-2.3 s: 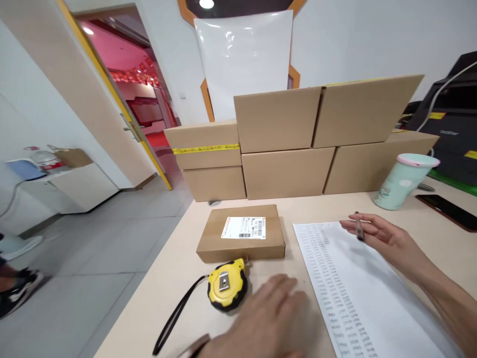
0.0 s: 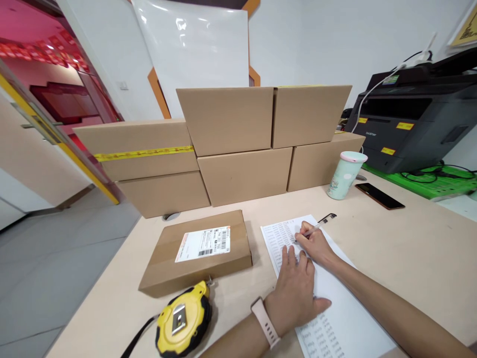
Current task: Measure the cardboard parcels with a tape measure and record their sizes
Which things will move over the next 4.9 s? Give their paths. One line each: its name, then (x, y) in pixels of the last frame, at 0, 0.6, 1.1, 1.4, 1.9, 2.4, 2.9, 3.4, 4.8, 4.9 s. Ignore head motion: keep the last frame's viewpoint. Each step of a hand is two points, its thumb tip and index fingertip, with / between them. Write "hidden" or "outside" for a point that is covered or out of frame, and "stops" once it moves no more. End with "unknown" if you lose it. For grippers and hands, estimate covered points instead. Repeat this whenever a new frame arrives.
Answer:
black pen: (316, 228) (317, 227) (317, 228) (317, 228) (318, 227) (319, 227) (318, 227) (319, 227) (307, 238) (309, 239)
left hand: (341, 305)/(312, 260) (341, 305)/(311, 260) (342, 304)/(311, 260) (342, 304)/(310, 261) (341, 304)/(311, 260) (338, 302)/(311, 261) (339, 302)/(311, 261) (340, 304)/(311, 261) (347, 315)/(321, 264) (358, 336)/(329, 273)
right hand: (297, 235)/(305, 238) (298, 235)/(305, 238) (299, 234)/(306, 237) (299, 234)/(307, 237) (300, 234)/(307, 236) (301, 234)/(308, 237) (300, 234)/(308, 237) (301, 234)/(308, 236) (310, 230)/(299, 223) (308, 229)/(299, 224)

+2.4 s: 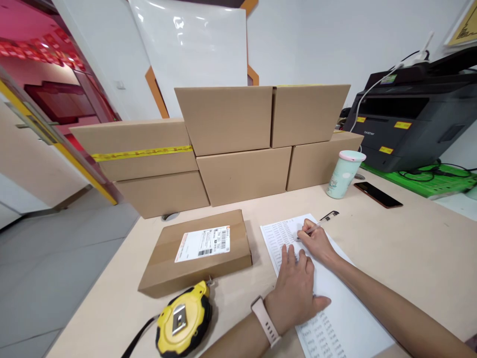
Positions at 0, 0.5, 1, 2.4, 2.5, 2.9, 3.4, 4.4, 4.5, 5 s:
yellow and black tape measure: (183, 320) (183, 320) (183, 320) (183, 320) (183, 320) (183, 320) (183, 320) (194, 333) (190, 309) (161, 279)
black pen: (318, 226) (318, 226) (318, 226) (306, 237) (309, 237) (314, 249) stops
left hand: (338, 300)/(310, 259) (339, 300)/(310, 259) (340, 301)/(311, 260) (346, 313)/(321, 262) (358, 333)/(329, 271) outside/(206, 338) outside/(151, 348) outside/(195, 305) (172, 336)/(194, 288) (122, 316)/(166, 265)
right hand: (300, 233)/(307, 235) (300, 233)/(307, 236) (300, 232)/(308, 235) (309, 228)/(298, 222) (308, 228)/(299, 223) (312, 233)/(304, 221) outside (245, 310)/(232, 286) (218, 297)/(213, 278) (185, 262)/(197, 263)

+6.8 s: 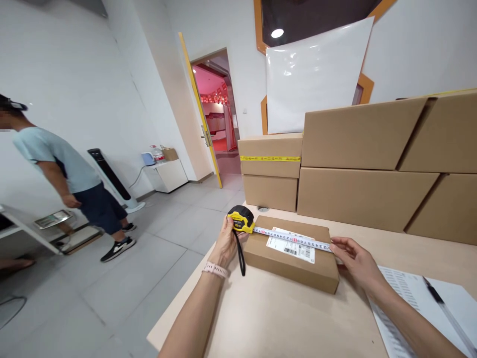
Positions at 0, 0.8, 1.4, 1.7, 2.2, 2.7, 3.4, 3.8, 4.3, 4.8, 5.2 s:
yellow and black tape measure: (241, 220) (232, 220) (232, 220) (231, 220) (232, 220) (232, 219) (281, 338) (281, 298) (277, 289) (279, 302) (278, 304)
left hand: (234, 215)/(236, 215) (224, 217)/(227, 215) (224, 217)/(227, 216) (223, 217)/(227, 216) (223, 218)/(227, 215) (224, 216)/(227, 214) outside/(280, 324) (266, 295)/(290, 290) (263, 274)/(293, 280) (265, 287)/(295, 291) (263, 289)/(294, 291)
right hand: (331, 243)/(331, 241) (326, 244)/(327, 240) (326, 246)/(326, 240) (326, 245)/(327, 239) (326, 245)/(327, 239) (328, 243)/(327, 238) (334, 224)/(324, 223) (294, 218)/(292, 219) (290, 219)/(290, 221) (288, 220)/(291, 224) (289, 220)/(292, 224)

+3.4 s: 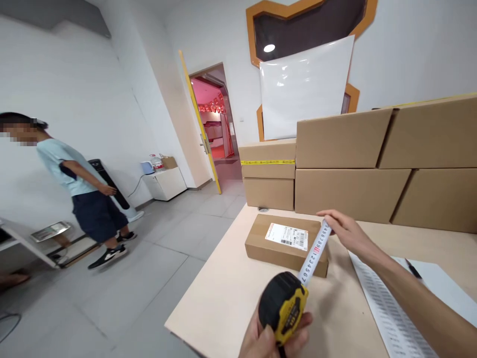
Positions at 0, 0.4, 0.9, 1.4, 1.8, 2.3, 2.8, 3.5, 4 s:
yellow and black tape measure: (284, 305) (283, 280) (280, 274) (282, 285) (281, 286) (280, 286) (281, 286) (282, 284) (242, 274)
left hand: (266, 318)/(283, 292) (270, 273)/(290, 269) (267, 257)/(292, 262) (269, 268)/(295, 271) (268, 269)/(293, 271) (267, 269)/(294, 271) (267, 268)/(294, 270) (270, 270)/(292, 269) (236, 254)/(250, 249)
right hand: (325, 214)/(317, 215) (292, 213)/(290, 215) (288, 215)/(289, 217) (287, 217)/(290, 220) (287, 216)/(290, 220) (287, 217)/(290, 220) (288, 217)/(290, 220) (287, 214)/(291, 220) (333, 233)/(327, 235)

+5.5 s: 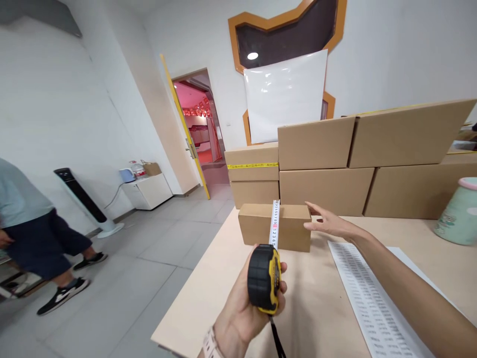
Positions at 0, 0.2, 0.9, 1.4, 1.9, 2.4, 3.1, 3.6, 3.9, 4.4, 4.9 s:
yellow and black tape measure: (265, 278) (269, 271) (269, 265) (266, 262) (265, 264) (273, 282) (267, 287) (269, 271) (262, 271) stops
black pen: (372, 250) (372, 250) (372, 250) (372, 250) (372, 250) (384, 263) (396, 276) (395, 258) (432, 254) (412, 259) (411, 256)
left hand: (260, 249)/(275, 257) (267, 249)/(279, 254) (270, 249)/(278, 249) (267, 246)/(279, 248) (266, 248)/(278, 249) (270, 251)/(280, 256) (282, 283)/(275, 248) (287, 263)/(286, 247) (413, 353)/(396, 303) (453, 353)/(400, 287) (450, 353)/(400, 286)
right hand: (304, 220)/(302, 202) (306, 199)/(298, 196) (280, 201)/(278, 211) (281, 197)/(277, 207) (281, 198)/(277, 208) (290, 195)/(286, 199) (374, 253)/(385, 262) (399, 249)/(388, 246) (400, 236)/(402, 244) (367, 247)/(374, 252) (374, 255)/(387, 263)

